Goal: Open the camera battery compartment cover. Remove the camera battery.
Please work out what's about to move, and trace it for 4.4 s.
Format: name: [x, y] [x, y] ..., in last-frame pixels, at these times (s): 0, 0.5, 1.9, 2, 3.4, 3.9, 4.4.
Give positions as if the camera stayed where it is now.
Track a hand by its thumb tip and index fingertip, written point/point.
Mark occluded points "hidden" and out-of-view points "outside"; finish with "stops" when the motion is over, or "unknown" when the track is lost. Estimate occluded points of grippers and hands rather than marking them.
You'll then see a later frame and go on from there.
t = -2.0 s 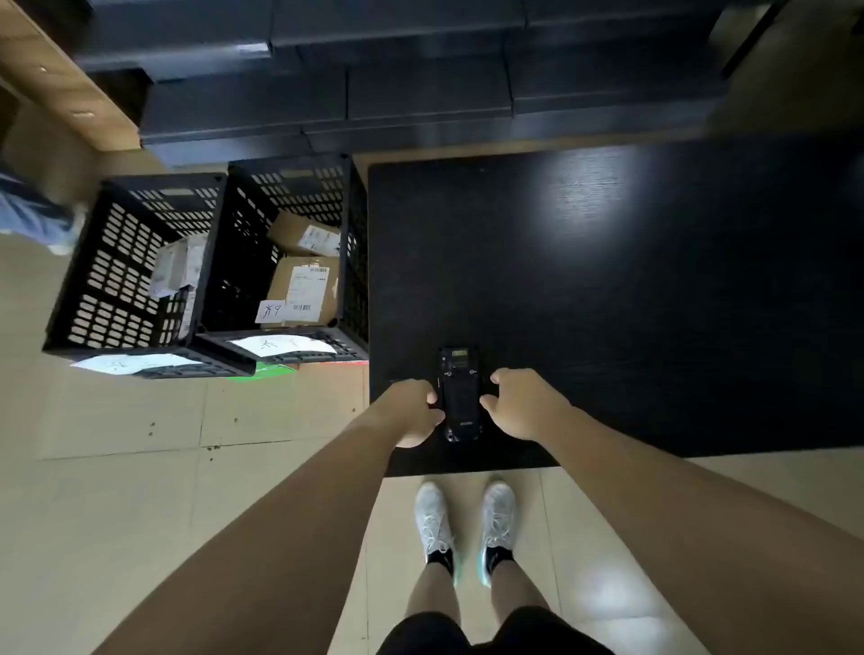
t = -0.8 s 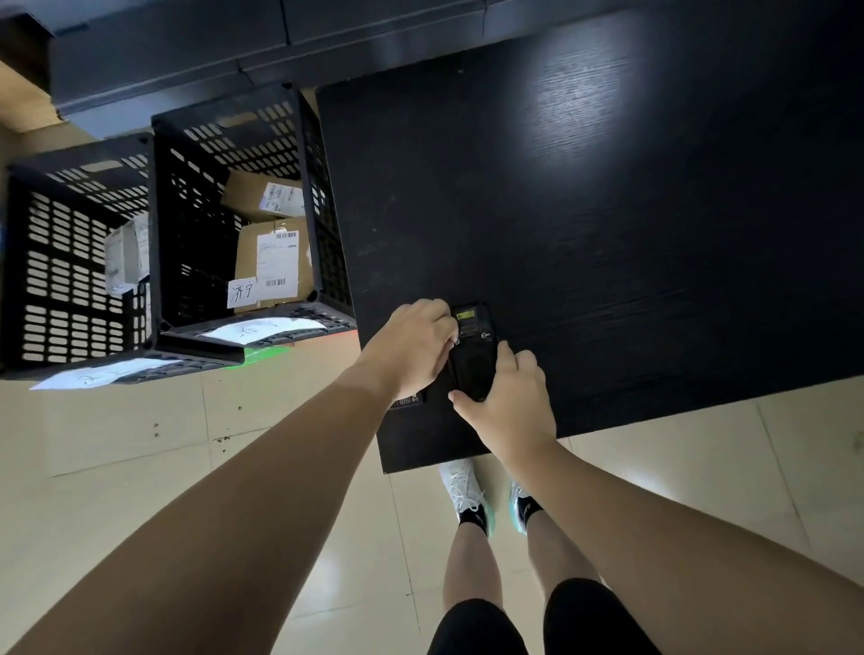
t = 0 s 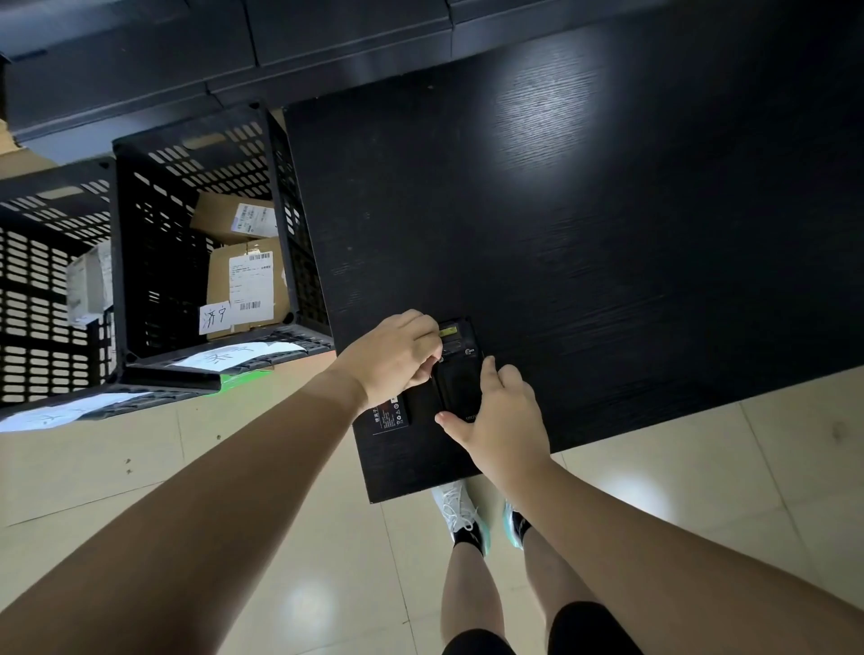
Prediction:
left hand: [417, 359]/[427, 360] [410, 355]/[423, 359] [407, 349]/[422, 355] [420, 355]/[427, 356] [495, 395]/[419, 379] stops
right hand: [439, 405]/[494, 346] [438, 407]/[494, 346] [436, 409]/[492, 348] [442, 409]/[492, 348] [476, 342]/[485, 347] unknown

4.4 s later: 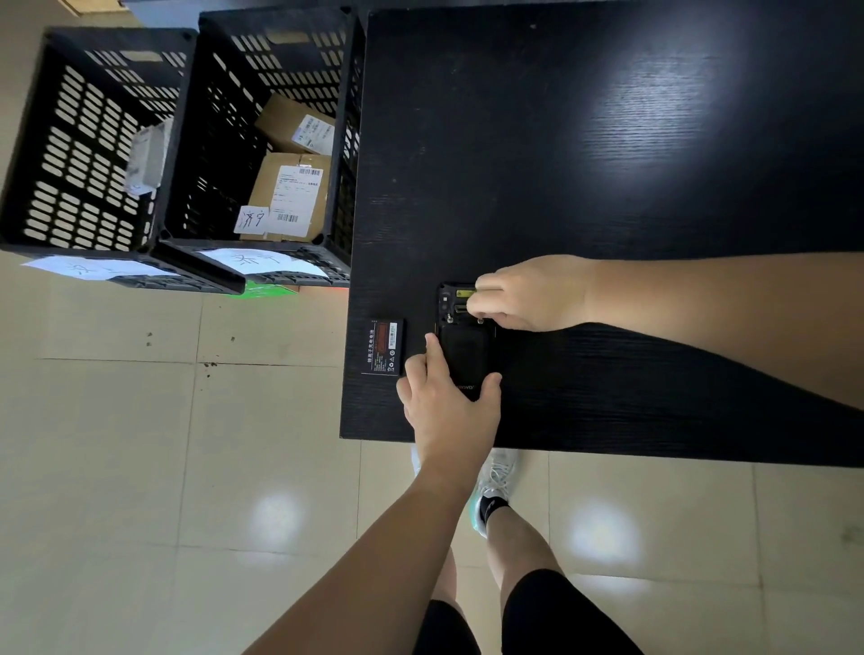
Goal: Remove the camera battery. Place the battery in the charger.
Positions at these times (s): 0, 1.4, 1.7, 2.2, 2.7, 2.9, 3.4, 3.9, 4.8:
black battery compartment cover: [464, 352] [459, 352] [461, 353] [463, 354] [499, 334] [555, 351] [562, 363] stops
left hand: [494, 371]/[424, 334] [479, 390]/[435, 330] [470, 383]/[438, 331] [473, 378]/[444, 333] [485, 347]/[470, 304] [537, 368]/[523, 320] [551, 386]/[532, 335] [551, 385]/[529, 334] [444, 378]/[435, 338]
right hand: [485, 307]/[484, 311] [483, 342]/[465, 317] [482, 348]/[464, 321] [481, 363]/[492, 339] [521, 340]/[528, 321] [577, 355]/[588, 337] [578, 368]/[587, 347] [583, 364]/[595, 343] [479, 382]/[491, 343]

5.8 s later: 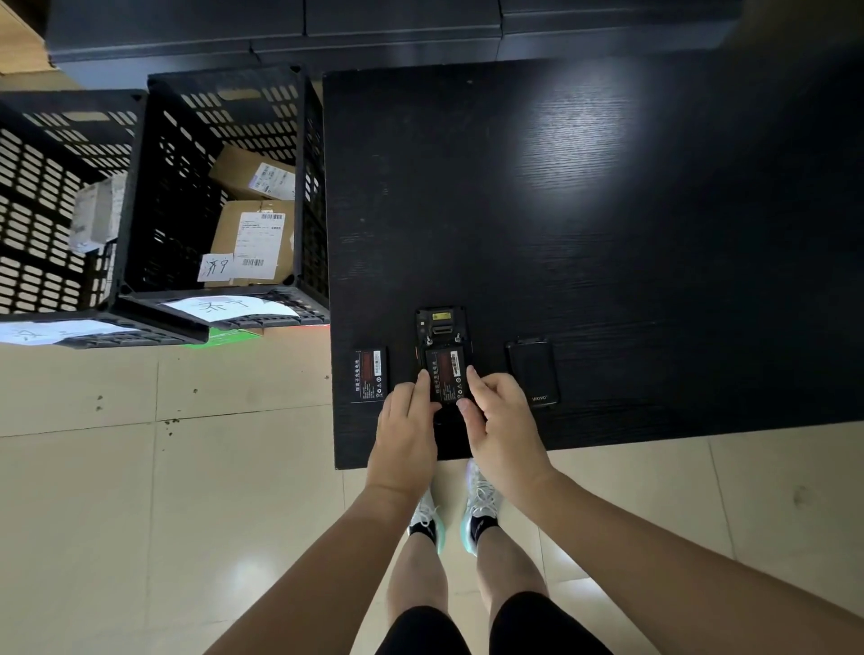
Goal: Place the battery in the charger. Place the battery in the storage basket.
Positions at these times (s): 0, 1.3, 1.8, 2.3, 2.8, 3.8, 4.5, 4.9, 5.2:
black battery with red and white label: [447, 374] [480, 318] outside outside outside outside outside outside outside
left hand: [427, 405]/[421, 378] [474, 338]/[465, 317] outside outside outside outside outside outside unknown
right hand: [463, 398]/[467, 365] [502, 345]/[506, 314] outside outside outside outside outside outside outside

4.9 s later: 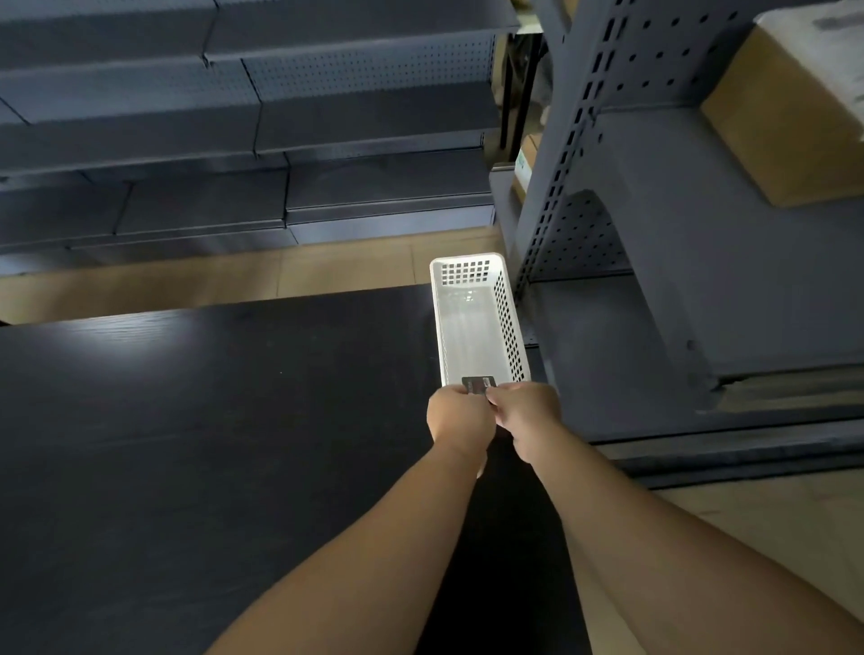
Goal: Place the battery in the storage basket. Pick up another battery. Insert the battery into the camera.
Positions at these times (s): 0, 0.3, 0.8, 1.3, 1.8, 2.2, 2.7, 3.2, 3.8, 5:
right hand: [493, 396]/[487, 396] [491, 402]/[494, 405] [477, 366]/[483, 357] [341, 370]/[332, 357] outside unknown

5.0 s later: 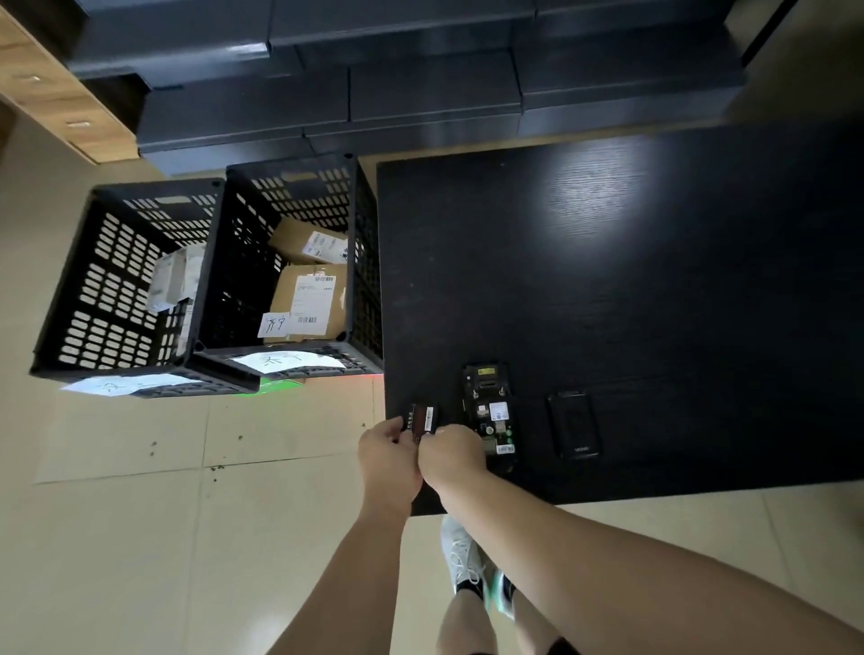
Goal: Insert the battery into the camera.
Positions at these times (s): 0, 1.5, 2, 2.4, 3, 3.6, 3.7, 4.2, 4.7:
black battery with red and white label: [421, 423] [492, 422] stops
left hand: [405, 437]/[416, 424] [482, 427]/[480, 434] [483, 427]/[481, 436] [480, 428]/[480, 433] [487, 436]/[463, 426] [482, 443]/[465, 431] [483, 443]/[466, 431] [569, 433]/[557, 424] [562, 429]/[558, 434]
right hand: [423, 438]/[424, 446] [503, 430]/[510, 429] [502, 429]/[509, 428] [502, 428]/[512, 430] [509, 439]/[524, 429] [503, 443]/[518, 438] [503, 442]/[518, 437] [606, 429]/[608, 422] [597, 429]/[597, 427]

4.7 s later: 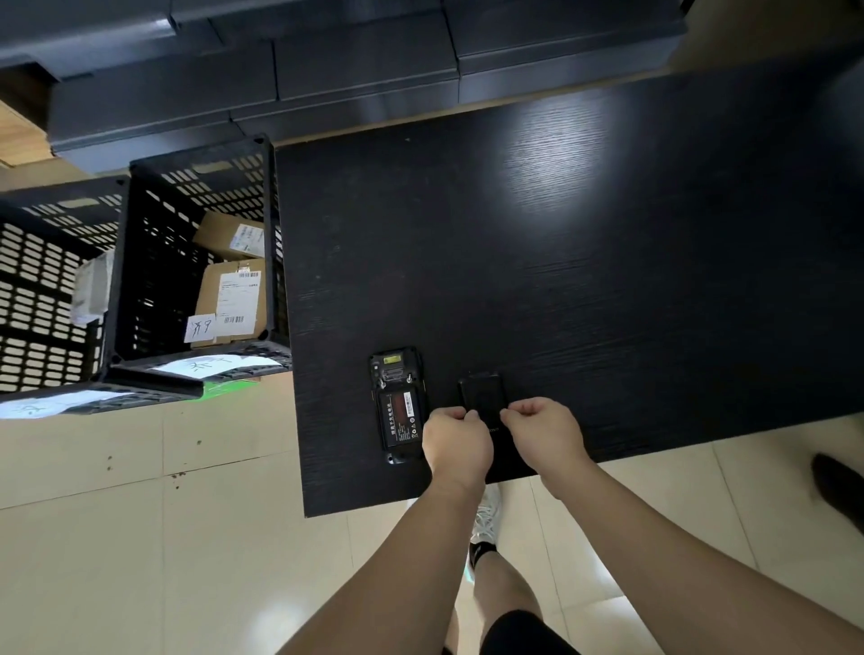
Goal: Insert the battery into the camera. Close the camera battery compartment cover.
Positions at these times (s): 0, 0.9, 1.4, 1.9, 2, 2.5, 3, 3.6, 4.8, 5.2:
black battery compartment cover: [485, 402] [480, 402] [394, 417] stops
left hand: [469, 413]/[469, 417] [459, 404]/[456, 398] [381, 421]/[375, 416] [377, 427]/[374, 418] [376, 427]/[374, 418] [383, 426]/[376, 419] [380, 423]/[372, 411] [384, 389]/[366, 382] [388, 394]/[370, 387] [367, 381]/[370, 382]
right hand: [505, 408]/[507, 406] [499, 416]/[499, 407] [412, 420]/[416, 418] [416, 423]/[420, 417] [417, 424]/[421, 418] [417, 422]/[424, 416] [414, 420]/[422, 413] [399, 382]/[425, 370] [391, 392]/[420, 377] [391, 393]/[420, 381]

